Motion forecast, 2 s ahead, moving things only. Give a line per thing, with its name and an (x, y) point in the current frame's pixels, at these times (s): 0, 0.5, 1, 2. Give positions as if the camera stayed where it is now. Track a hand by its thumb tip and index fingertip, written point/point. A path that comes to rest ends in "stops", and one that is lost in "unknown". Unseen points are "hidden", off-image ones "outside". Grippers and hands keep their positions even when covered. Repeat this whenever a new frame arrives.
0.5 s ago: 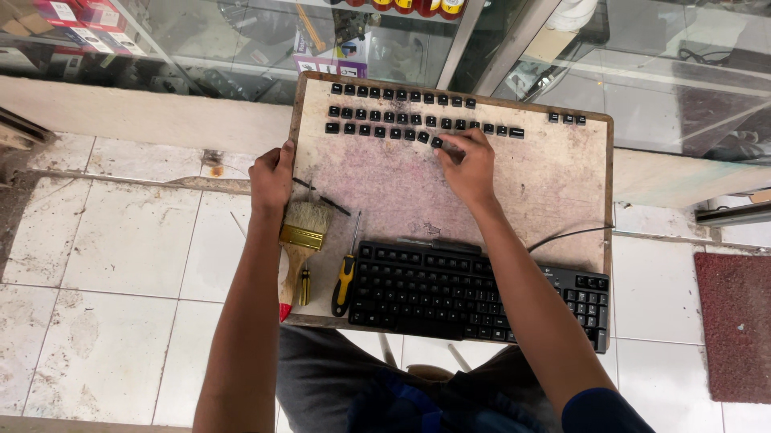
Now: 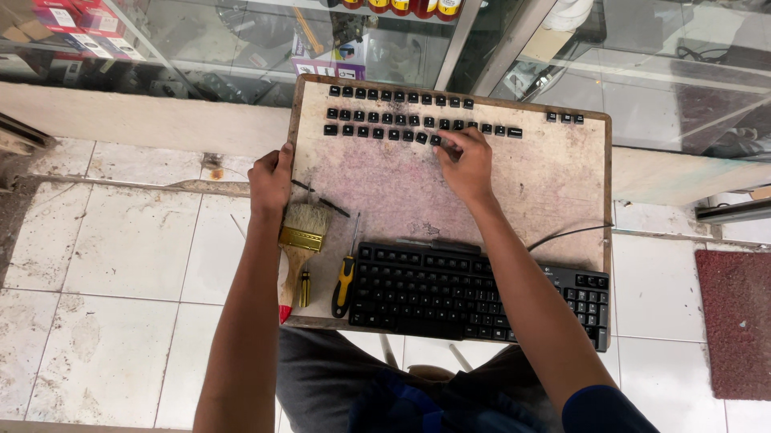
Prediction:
left hand: (283, 147)/(293, 166) (282, 146)/(293, 166) (284, 147)/(293, 165) (458, 239)/(464, 219)
right hand: (435, 149)/(438, 133) (420, 147)/(425, 133) (422, 148)/(426, 132) (491, 257)/(491, 243)

